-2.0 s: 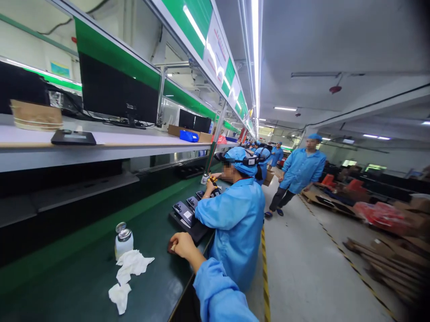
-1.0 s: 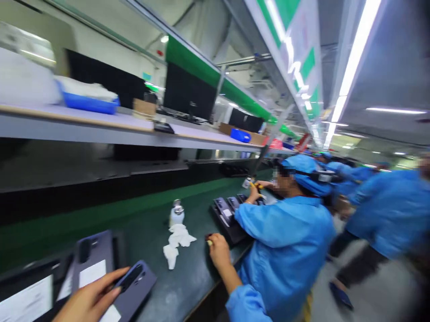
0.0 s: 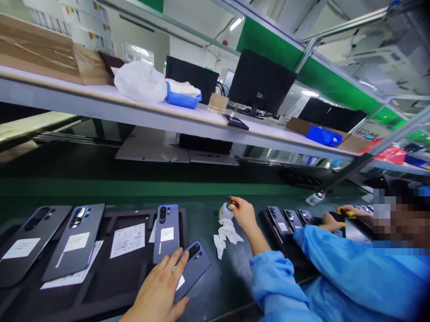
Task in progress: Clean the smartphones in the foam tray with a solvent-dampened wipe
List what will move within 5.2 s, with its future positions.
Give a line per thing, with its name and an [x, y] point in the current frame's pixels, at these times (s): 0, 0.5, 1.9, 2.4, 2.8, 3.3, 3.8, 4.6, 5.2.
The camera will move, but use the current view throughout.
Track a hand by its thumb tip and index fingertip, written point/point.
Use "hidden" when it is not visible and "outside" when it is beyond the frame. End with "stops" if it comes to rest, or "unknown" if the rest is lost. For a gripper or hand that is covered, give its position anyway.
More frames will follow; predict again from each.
dark red cloth: [232, 202] [230, 238] [212, 252] [205, 242] [211, 254] [212, 261] [213, 257] stops
left hand: [178, 293]/[187, 255] [179, 291]/[190, 254] [181, 287]/[190, 251] stops
right hand: [233, 206]/[230, 200] [231, 240]/[230, 235] [213, 267]/[215, 262] [209, 246]/[210, 243] [214, 265]/[215, 261] [214, 265]/[216, 262] [214, 260]/[216, 257] [215, 257]/[217, 252] [213, 258]/[215, 256]

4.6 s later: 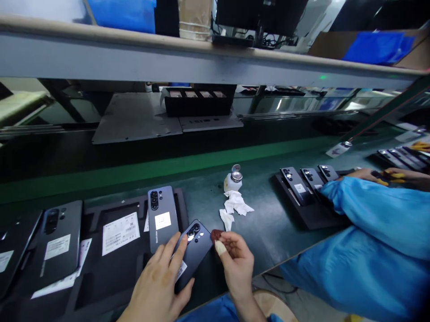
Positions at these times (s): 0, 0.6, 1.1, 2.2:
dark red cloth: [216, 235] [216, 232] [210, 222] [215, 235]

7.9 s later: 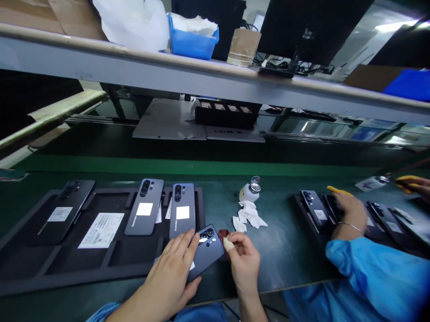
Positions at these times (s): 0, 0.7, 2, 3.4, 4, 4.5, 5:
dark red cloth: [223, 235] [217, 226] hidden hidden hidden [223, 238] [224, 238]
gray-blue smartphone: [202, 253] [205, 256] [116, 206] [106, 212] stops
dark gray smartphone: [61, 213] [61, 213] [61, 213] outside [20, 234] [60, 190] [44, 215]
left hand: [192, 275]/[201, 239] [191, 278]/[200, 240] [120, 203]/[106, 184] outside/[24, 206] [20, 211]/[40, 200] [83, 196]/[82, 186] [190, 205]/[187, 202]
right hand: [228, 245]/[230, 247] [216, 226]/[221, 225] unknown

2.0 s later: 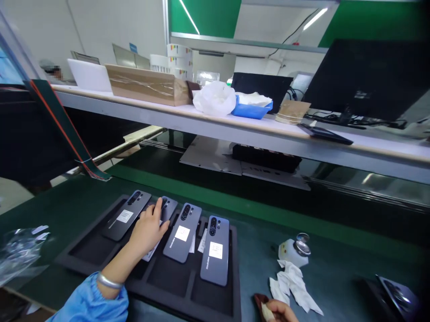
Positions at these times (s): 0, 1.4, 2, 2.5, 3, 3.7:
gray-blue smartphone: [216, 250] [216, 250] [216, 250] [216, 250] [221, 250] [227, 281]
dark gray smartphone: [126, 216] [102, 234] [109, 223] [132, 195] [118, 211] [118, 211]
left hand: [166, 218]/[160, 198] [112, 213]/[123, 204] [118, 206]/[125, 201] [146, 205]/[145, 195] [227, 241]/[222, 237] [236, 267]/[242, 263]

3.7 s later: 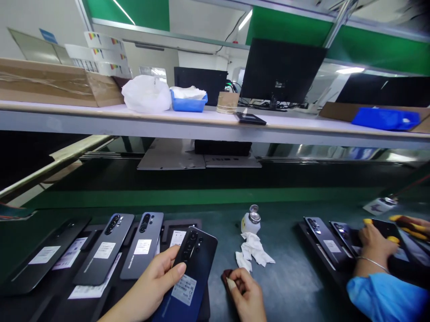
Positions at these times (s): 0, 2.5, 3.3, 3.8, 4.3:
dark red cloth: [226, 278] [278, 276] stops
gray-blue smartphone: [187, 278] [180, 241] stops
small white wipe: hidden [255, 214] [179, 230] [177, 222] [170, 216]
left hand: [189, 263]/[198, 255] [175, 309]/[173, 317] [175, 302]/[192, 277] [182, 290]/[194, 282] [181, 293]/[193, 282]
right hand: [230, 281]/[231, 287] [259, 216]/[258, 202] [186, 230]/[178, 217] [181, 219]/[170, 214] [175, 218]/[169, 216]

